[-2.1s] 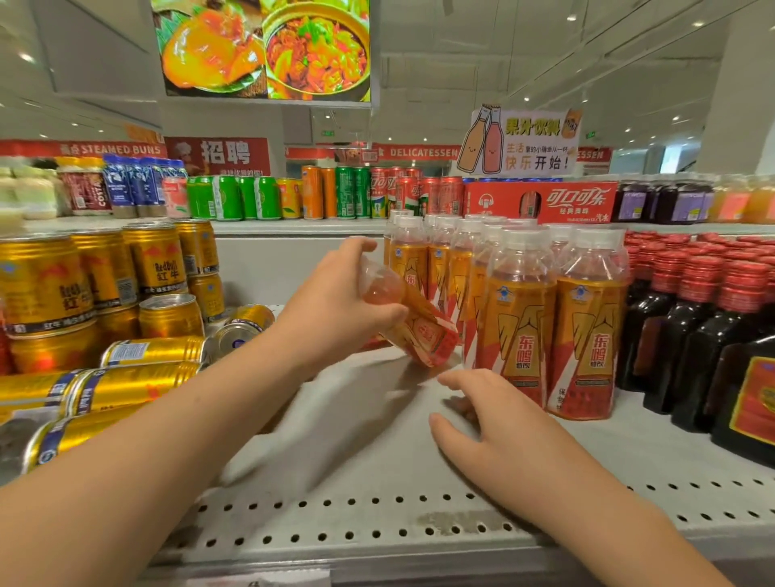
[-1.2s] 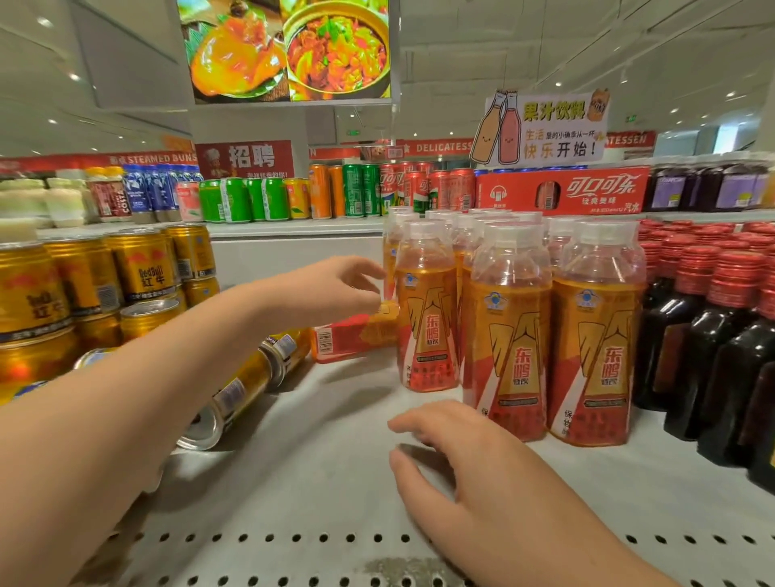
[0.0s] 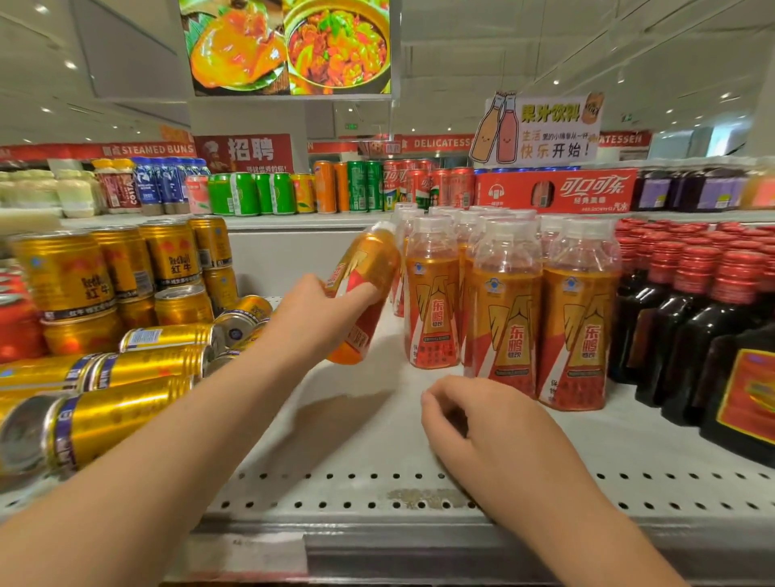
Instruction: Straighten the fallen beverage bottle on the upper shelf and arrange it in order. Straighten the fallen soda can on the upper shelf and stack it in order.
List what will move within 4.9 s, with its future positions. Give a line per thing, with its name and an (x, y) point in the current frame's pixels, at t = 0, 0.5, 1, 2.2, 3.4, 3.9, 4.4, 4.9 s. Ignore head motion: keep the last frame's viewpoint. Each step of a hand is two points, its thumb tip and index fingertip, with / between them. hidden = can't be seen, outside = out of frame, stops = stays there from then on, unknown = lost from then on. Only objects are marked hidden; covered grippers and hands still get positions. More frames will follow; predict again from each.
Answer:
orange energy drink bottle: (361, 290) (395, 322) (435, 322) (440, 312) stops
gold Red Bull can: (115, 420) (115, 420) (115, 420) (98, 432) (108, 420) (148, 298) (300, 288) (340, 280)
gold Red Bull can: (256, 370) (256, 370) (256, 370) (256, 370) (255, 377) (296, 365) (312, 389) (337, 372)
left hand: (375, 285)/(344, 300) (437, 349)/(384, 302) (463, 370)/(426, 324) (128, 461)/(143, 376) (110, 463)/(135, 376) (165, 320)/(140, 273) (293, 292)/(295, 280) (327, 324)/(312, 270)
right hand: (425, 394)/(434, 425) (470, 580)/(460, 443) (467, 553)/(475, 468) (212, 425)/(236, 346) (205, 366)/(281, 386) (259, 404)/(307, 338) (288, 415)/(312, 346) (328, 391)/(351, 347)

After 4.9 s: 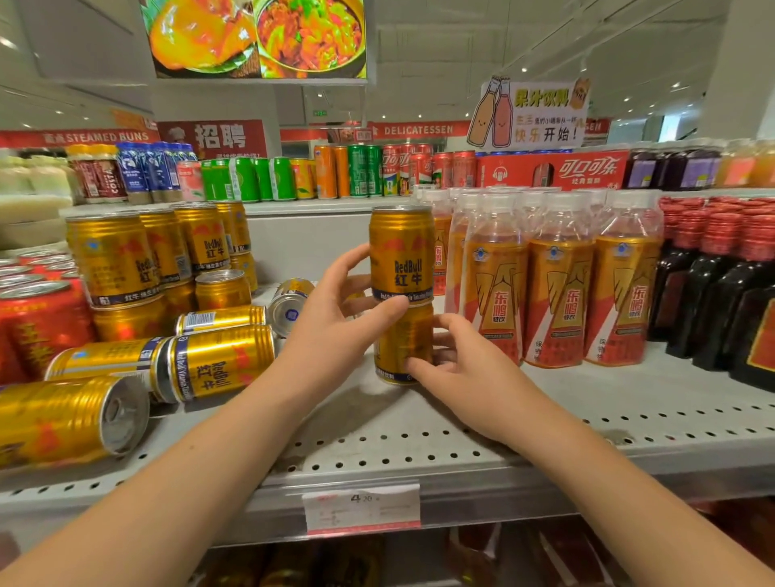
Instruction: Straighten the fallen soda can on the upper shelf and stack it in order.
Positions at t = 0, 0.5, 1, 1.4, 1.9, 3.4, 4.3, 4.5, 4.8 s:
gold Red Bull can: (403, 343) (403, 335) (397, 348) (394, 348) (410, 300) stops
gold Red Bull can: (291, 306) (291, 306) (291, 306) (291, 306) (291, 306) (297, 308) (302, 254) (305, 244) (327, 282)
gold Red Bull can: (343, 305) (343, 305) (343, 305) (343, 305) (343, 305) (333, 296) (333, 301) (342, 301) (363, 333)
left hand: (406, 294)/(382, 244) (412, 280)/(377, 256) (392, 287)/(391, 266) (394, 298)/(381, 266) (318, 289)/(322, 260) (296, 274)/(304, 271) (323, 257)/(302, 224) (330, 245)/(303, 198) (353, 280)/(332, 249)
right hand: (400, 360)/(412, 319) (360, 360)/(405, 318) (384, 368)/(397, 313) (377, 365)/(394, 312) (387, 367)/(417, 316) (306, 309)/(328, 294) (316, 317)/(351, 266) (322, 320)/(348, 279) (342, 365)/(376, 301)

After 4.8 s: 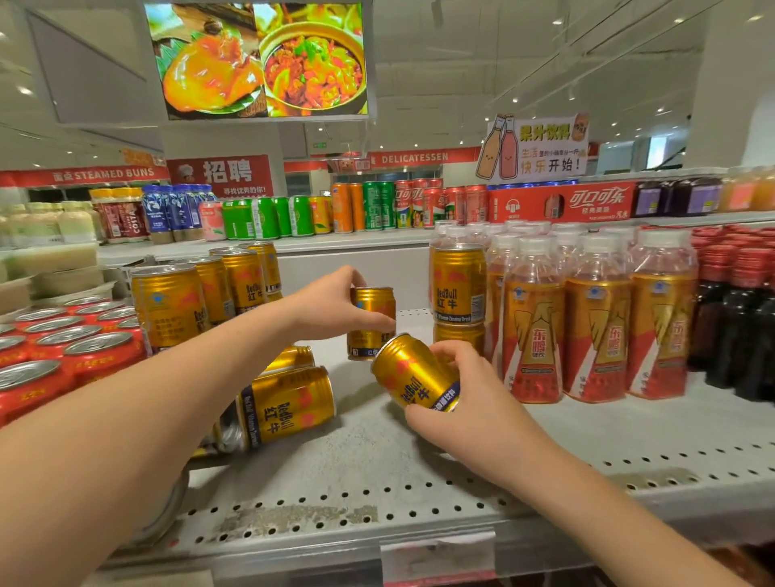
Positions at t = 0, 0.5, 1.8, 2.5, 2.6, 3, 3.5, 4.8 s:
gold Red Bull can: (371, 323) (381, 351) stops
gold Red Bull can: (417, 375) (433, 377) (440, 372) stops
gold Red Bull can: (163, 511) (163, 511) (163, 511) (163, 511) (163, 511) outside (36, 526) (160, 488)
gold Red Bull can: (285, 405) (285, 405) (285, 405) (285, 405) (285, 405) (285, 405) (277, 409) (311, 425)
left hand: (396, 320)/(370, 290) (394, 359)/(391, 310) (409, 312)/(391, 300) (327, 276)/(332, 285) (285, 280)/(296, 291) (138, 421)/(149, 425) (115, 533)/(159, 423) (195, 488)/(197, 423)
right hand: (400, 409)/(426, 343) (413, 405)/(441, 343) (215, 543)/(226, 479) (112, 523)/(161, 460) (117, 523)/(160, 454) (111, 525)/(164, 454) (284, 441)/(269, 359) (299, 447)/(317, 359)

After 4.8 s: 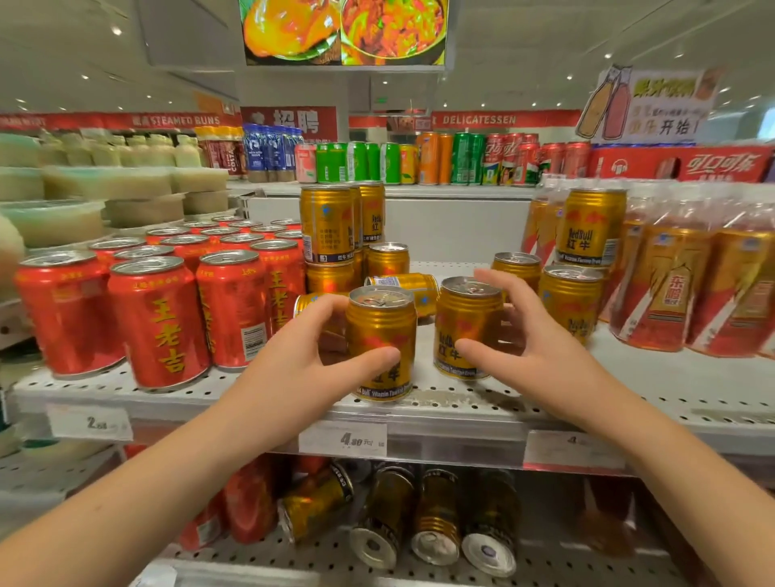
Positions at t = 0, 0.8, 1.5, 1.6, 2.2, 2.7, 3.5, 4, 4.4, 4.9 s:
gold Red Bull can: (381, 343) (490, 238) (497, 237) stops
gold Red Bull can: (467, 327) (478, 325) (492, 299) stops
gold Red Bull can: (317, 310) (317, 310) (347, 310) (339, 309) (328, 314) (318, 250) (334, 214) (304, 222) (291, 215) (366, 227)
gold Red Bull can: (406, 290) (406, 290) (394, 299) (387, 297) (389, 276) (414, 325) (385, 319) (383, 311) (373, 313) (374, 316)
left hand: (396, 351)/(379, 309) (501, 233)/(480, 203) (373, 344)/(374, 282) (359, 347)/(371, 271) (348, 346)/(349, 295) (354, 263)/(330, 185) (355, 205)/(335, 168) (338, 216)/(315, 172) (338, 206)/(312, 163) (398, 246)/(380, 216)
right hand: (458, 342)/(473, 273) (471, 331)/(493, 290) (403, 313)/(392, 267) (397, 310)/(377, 263) (378, 299)/(384, 258) (390, 331)/(418, 277) (365, 325)/(380, 270) (356, 320)/(357, 200) (345, 309)/(354, 208) (432, 355)/(423, 315)

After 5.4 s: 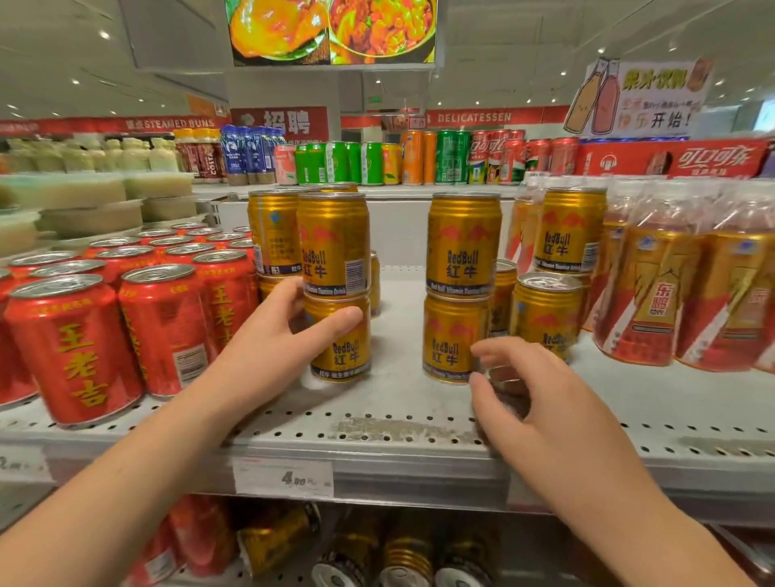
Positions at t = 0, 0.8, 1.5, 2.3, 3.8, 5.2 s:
gold Red Bull can: (547, 315) (547, 315) (547, 315) (547, 315) (539, 262) (499, 238)
gold Red Bull can: (464, 244) (462, 244) (440, 240) (406, 234) stops
gold Red Bull can: (455, 338) (455, 336) (441, 326) (404, 313) (414, 301) (414, 301)
gold Red Bull can: (334, 243) (385, 235) (359, 236) (343, 235) stops
gold Red Bull can: (338, 338) (386, 311) (366, 314) (350, 313) (345, 300) (345, 300)
left hand: (355, 309)/(343, 274) (406, 291)/(387, 271) (387, 300)/(352, 261) (363, 298)/(323, 254) (566, 252)/(549, 217) (533, 275)/(496, 248)
right hand: (471, 380)/(467, 346) (433, 338)/(467, 288) (423, 326)/(452, 301) (386, 316)/(407, 281) (637, 349)/(608, 281) (582, 347)/(558, 296)

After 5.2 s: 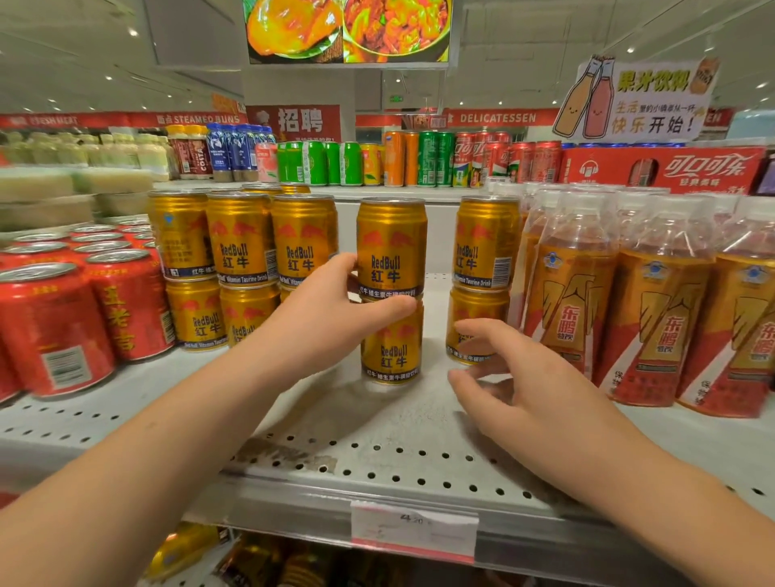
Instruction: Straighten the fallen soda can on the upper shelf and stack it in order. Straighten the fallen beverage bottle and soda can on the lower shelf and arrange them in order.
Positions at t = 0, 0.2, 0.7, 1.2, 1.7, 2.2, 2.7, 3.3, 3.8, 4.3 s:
gold Red Bull can: (486, 243) (486, 243) (486, 243) (486, 243) (478, 243) (464, 240) (443, 248) (434, 248) stops
gold Red Bull can: (475, 322) (475, 322) (475, 322) (465, 322) (467, 323) (455, 321) (434, 337) (424, 337) stops
gold Red Bull can: (391, 343) (388, 345) (378, 336) (365, 332) stops
gold Red Bull can: (391, 249) (389, 249) (378, 248) (363, 245) stops
left hand: (420, 291)/(398, 260) (418, 295)/(378, 260) (341, 322)/(332, 333) (295, 322)/(280, 331) (309, 329)/(300, 344) (300, 329)/(292, 352) (304, 334)/(295, 356) (304, 341)/(295, 365) (319, 382)/(317, 392) (247, 444)/(269, 437)
right hand: (452, 373)/(448, 315) (387, 351)/(411, 298) (369, 335)/(384, 306) (428, 333)/(455, 284) (439, 322)/(499, 265) (420, 312)/(468, 288) (404, 346)/(453, 286) (408, 308)/(431, 279) (457, 380)/(461, 379) (491, 469)/(484, 464)

